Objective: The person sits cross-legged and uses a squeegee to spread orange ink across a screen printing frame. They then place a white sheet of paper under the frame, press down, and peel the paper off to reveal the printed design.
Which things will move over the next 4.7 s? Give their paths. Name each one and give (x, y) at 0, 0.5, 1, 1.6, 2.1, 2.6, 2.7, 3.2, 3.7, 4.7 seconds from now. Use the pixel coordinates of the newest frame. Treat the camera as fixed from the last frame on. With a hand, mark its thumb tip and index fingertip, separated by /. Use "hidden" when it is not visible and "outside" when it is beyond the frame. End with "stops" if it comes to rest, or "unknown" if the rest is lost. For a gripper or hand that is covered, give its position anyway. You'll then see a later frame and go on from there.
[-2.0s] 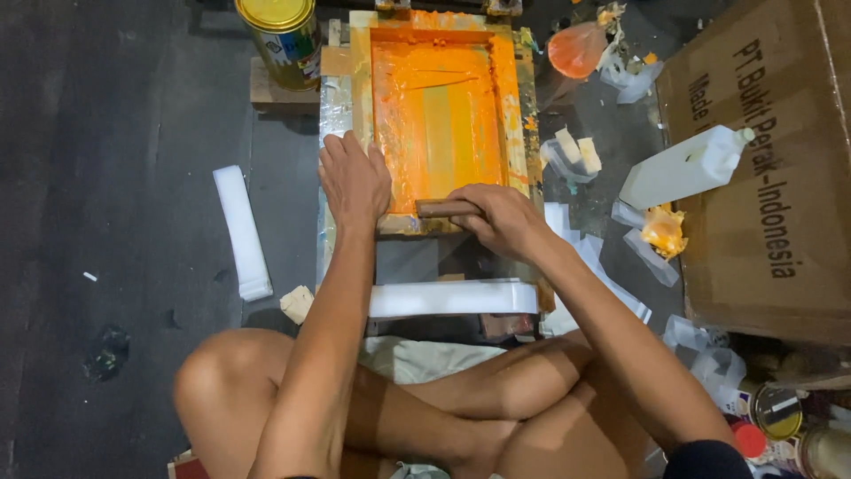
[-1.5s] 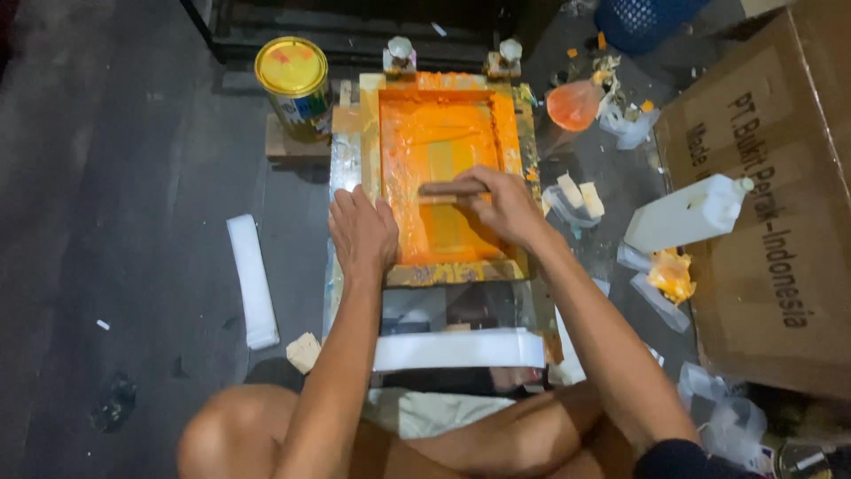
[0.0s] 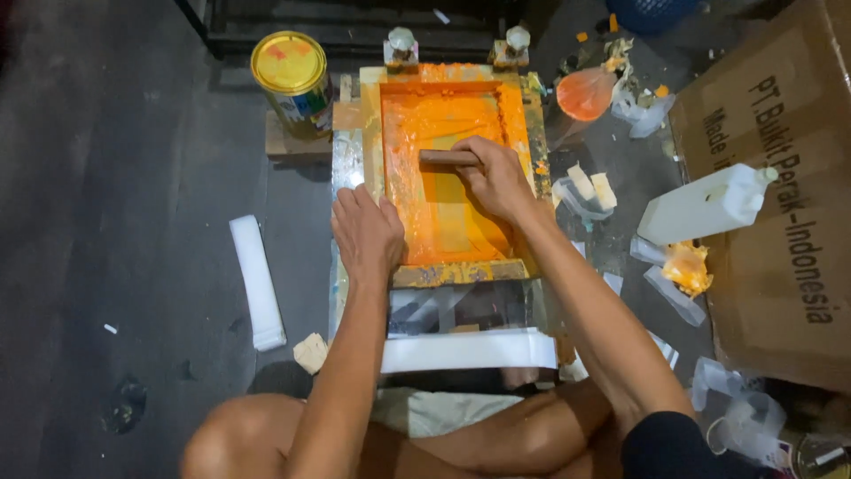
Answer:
wooden squeegee: (453, 158) (465, 257) (464, 231) (455, 226) (463, 255) (454, 153) (453, 161) (462, 259) (457, 165) (461, 263)
right hand: (464, 164)/(448, 154) (479, 260)/(464, 251) (475, 245)/(462, 231) (466, 229)/(448, 223) (487, 263)/(463, 250) (466, 162)/(447, 148) (465, 168)/(447, 156) (479, 265)/(461, 254) (471, 177)/(454, 159) (484, 269)/(457, 257)

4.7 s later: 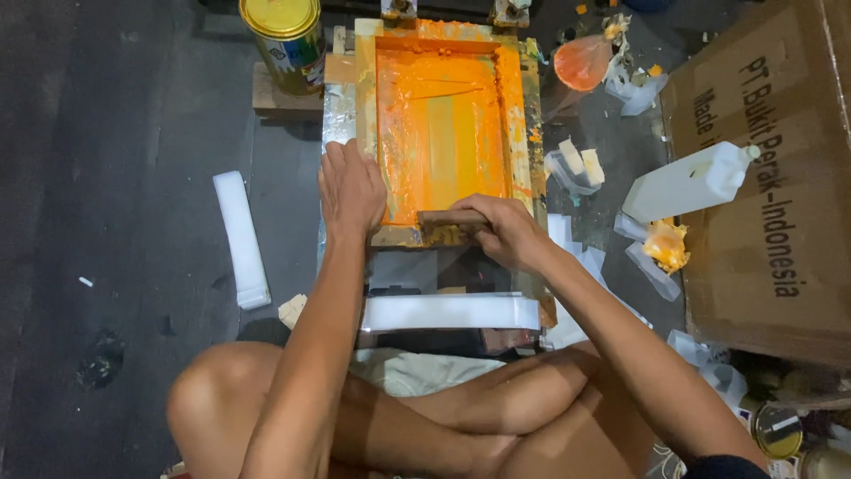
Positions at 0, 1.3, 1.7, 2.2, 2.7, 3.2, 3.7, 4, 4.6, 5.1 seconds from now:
wooden squeegee: (452, 221) (452, 216) (451, 107) (453, 220) (452, 196) (448, 137) (452, 219) (451, 202) (444, 153) (451, 217)
right hand: (474, 228)/(449, 214) (466, 224)/(444, 213) (462, 116)/(442, 97) (471, 228)/(450, 215) (464, 206)/(448, 193) (464, 143)/(443, 132) (479, 230)/(452, 216) (467, 210)/(443, 198) (464, 161)/(442, 146) (470, 227)/(448, 216)

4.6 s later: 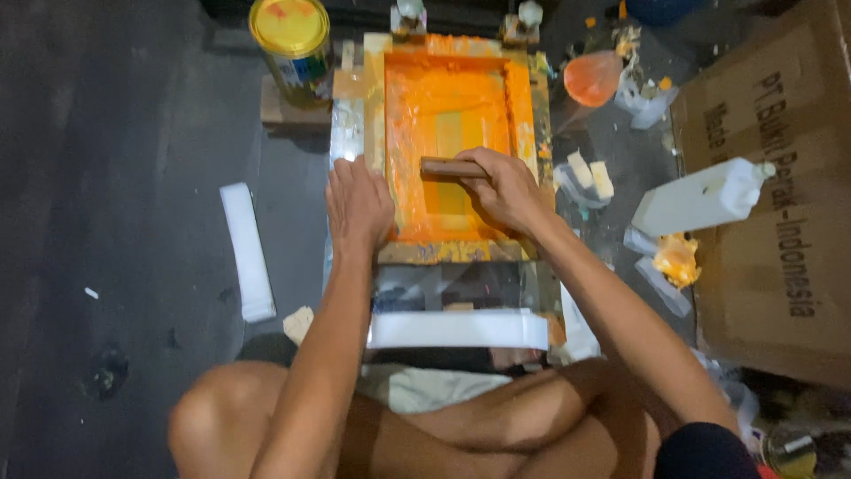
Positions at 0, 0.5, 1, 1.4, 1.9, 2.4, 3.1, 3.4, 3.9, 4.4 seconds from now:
wooden squeegee: (453, 169) (460, 235) (459, 127) (457, 198) (464, 238) (456, 129) (464, 237) (465, 157) (454, 187) (456, 242)
right hand: (474, 177)/(452, 162) (480, 245)/(457, 234) (478, 137)/(459, 120) (473, 204)/(453, 191) (482, 247)/(463, 236) (467, 141)/(451, 123) (481, 244)/(462, 233) (488, 171)/(467, 149) (472, 193)/(450, 180) (476, 247)/(456, 237)

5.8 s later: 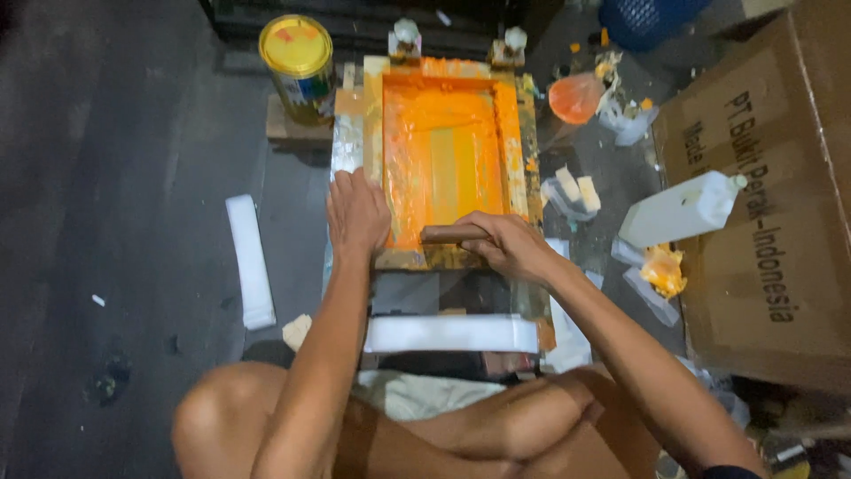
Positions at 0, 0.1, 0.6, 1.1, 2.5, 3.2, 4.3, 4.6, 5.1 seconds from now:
wooden squeegee: (456, 234) (455, 201) (450, 175) (454, 246) (454, 246) (451, 181) (452, 143) (451, 202) (459, 233)
right hand: (475, 244)/(452, 233) (471, 209)/(449, 195) (467, 184)/(446, 167) (466, 248)/(449, 240) (476, 252)/(454, 242) (466, 187)/(447, 177) (466, 151)/(445, 135) (466, 205)/(444, 196) (473, 242)/(455, 234)

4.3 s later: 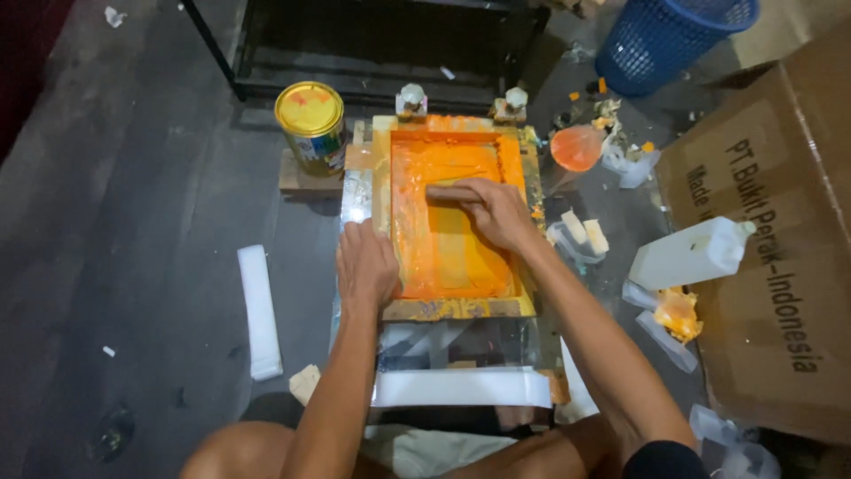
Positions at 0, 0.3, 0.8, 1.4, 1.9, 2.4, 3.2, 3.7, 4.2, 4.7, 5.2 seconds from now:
wooden squeegee: (457, 194) (458, 252) (467, 284) (456, 193) (462, 293) (462, 275) (458, 291) (462, 288) (522, 258) (523, 262) (522, 265)
left hand: (382, 234)/(374, 226) (381, 233)/(372, 224) (380, 234)/(373, 226) (379, 235)/(373, 227) (380, 234)/(372, 226) (380, 235)/(372, 228) (381, 235)/(371, 226) (380, 236)/(374, 228) (377, 233)/(373, 225) (384, 286)/(374, 268) (381, 318)/(370, 288)
right hand: (471, 201)/(450, 186) (472, 255)/(450, 247) (480, 292)/(462, 284) (467, 203)/(452, 188) (476, 291)/(459, 286) (472, 284)/(450, 272) (472, 292)/(457, 284) (474, 297)/(465, 286) (517, 265)/(532, 270) (521, 276)/(552, 270) (519, 355)/(521, 337)

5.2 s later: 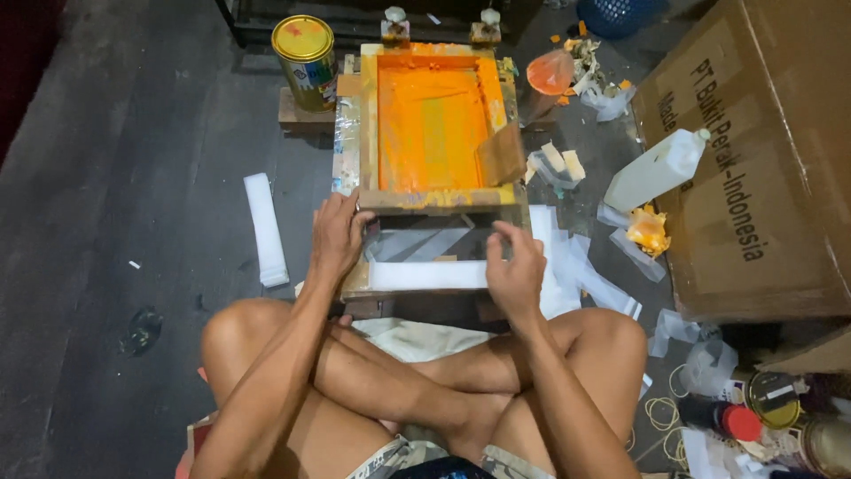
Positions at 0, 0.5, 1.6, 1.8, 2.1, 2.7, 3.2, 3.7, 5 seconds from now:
orange-inked screen printing frame: (435, 128) (440, 89) (435, 129) stops
thin white paper strip: hidden (434, 182) (435, 234) (394, 214) (283, 227) (267, 211) (269, 218) stops
left hand: (373, 213)/(363, 191) (359, 137)/(338, 115) (372, 220)/(365, 201) (315, 197)/(309, 189) (243, 187)/(295, 224) (280, 232)/(279, 239) (257, 226)/(252, 225) (266, 225)/(262, 222) (384, 276)/(371, 260)
right hand: (493, 238)/(495, 223) (438, 246)/(438, 243) (504, 216)/(500, 200) (461, 204)/(465, 184) (316, 217)/(302, 217) (275, 215)/(275, 216) (285, 219)/(284, 215) (288, 229)/(282, 224) (513, 265)/(518, 248)

